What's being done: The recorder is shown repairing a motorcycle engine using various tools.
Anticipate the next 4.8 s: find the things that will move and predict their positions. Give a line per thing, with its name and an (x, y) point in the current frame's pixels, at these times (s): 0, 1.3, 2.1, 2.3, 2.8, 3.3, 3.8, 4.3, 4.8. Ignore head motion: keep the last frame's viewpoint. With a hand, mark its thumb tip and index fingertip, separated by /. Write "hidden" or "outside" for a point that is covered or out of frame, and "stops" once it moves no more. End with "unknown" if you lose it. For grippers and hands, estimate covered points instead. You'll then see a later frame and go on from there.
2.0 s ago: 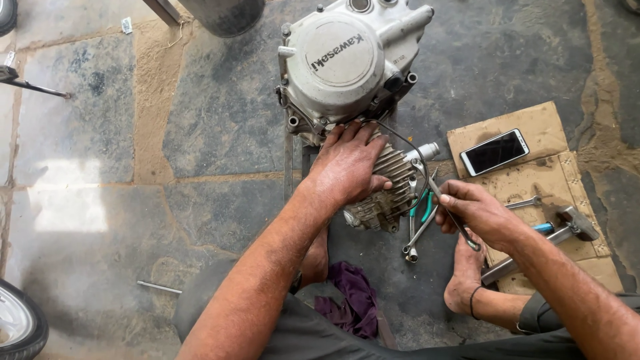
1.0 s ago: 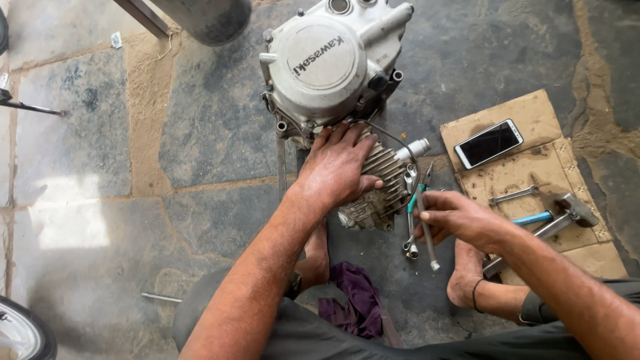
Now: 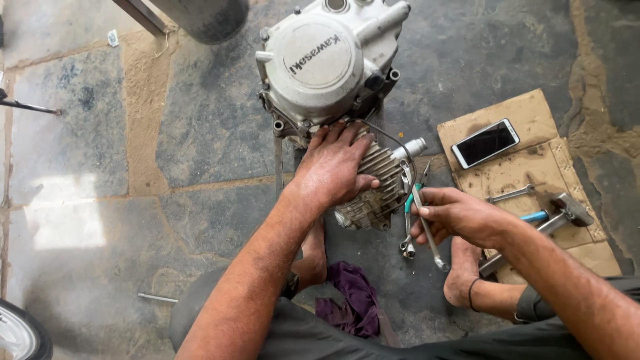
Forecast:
long silver ring spanner: (423, 216) (427, 214) (446, 202) (444, 203) (434, 210) (422, 209) (437, 210) (442, 201) (445, 202)
right hand: (416, 204)/(413, 214) (424, 199)/(416, 209) (437, 187)/(436, 202) (433, 186)/(430, 203) (425, 192)/(419, 207) (414, 195)/(409, 207) (429, 208)/(430, 218) (424, 198)/(424, 201) (429, 204)/(431, 194)

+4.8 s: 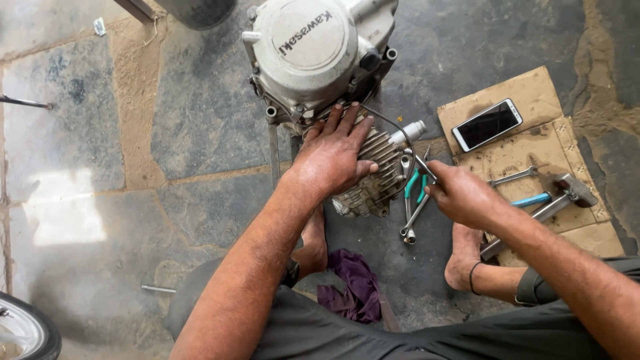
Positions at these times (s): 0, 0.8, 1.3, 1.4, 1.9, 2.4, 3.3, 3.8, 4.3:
long silver ring spanner: (443, 187) (439, 187) (448, 183) (446, 188) (423, 194) (433, 194) (452, 194) (455, 186) (427, 188)
right hand: (427, 189)/(429, 180) (430, 183)/(429, 177) (436, 188)/(470, 156) (429, 195)/(447, 199) (411, 180)/(419, 194) (393, 170)/(403, 178) (419, 168)/(427, 174) (420, 171)/(412, 157) (415, 173)/(416, 170)

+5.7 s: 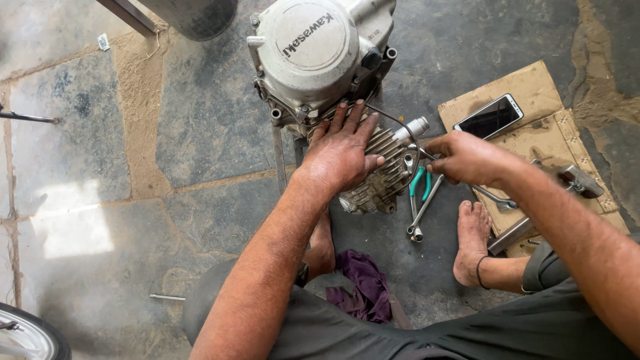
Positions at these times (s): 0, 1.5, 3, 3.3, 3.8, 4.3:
long silver ring spanner: (463, 179) (473, 170) (417, 180) (419, 179) stops
left hand: (384, 159)/(375, 113) (384, 159)/(375, 114) (369, 160)/(362, 113) stops
right hand: (425, 167)/(423, 152) (431, 159)/(426, 147) (397, 137)/(395, 146) (400, 144)/(404, 148) stops

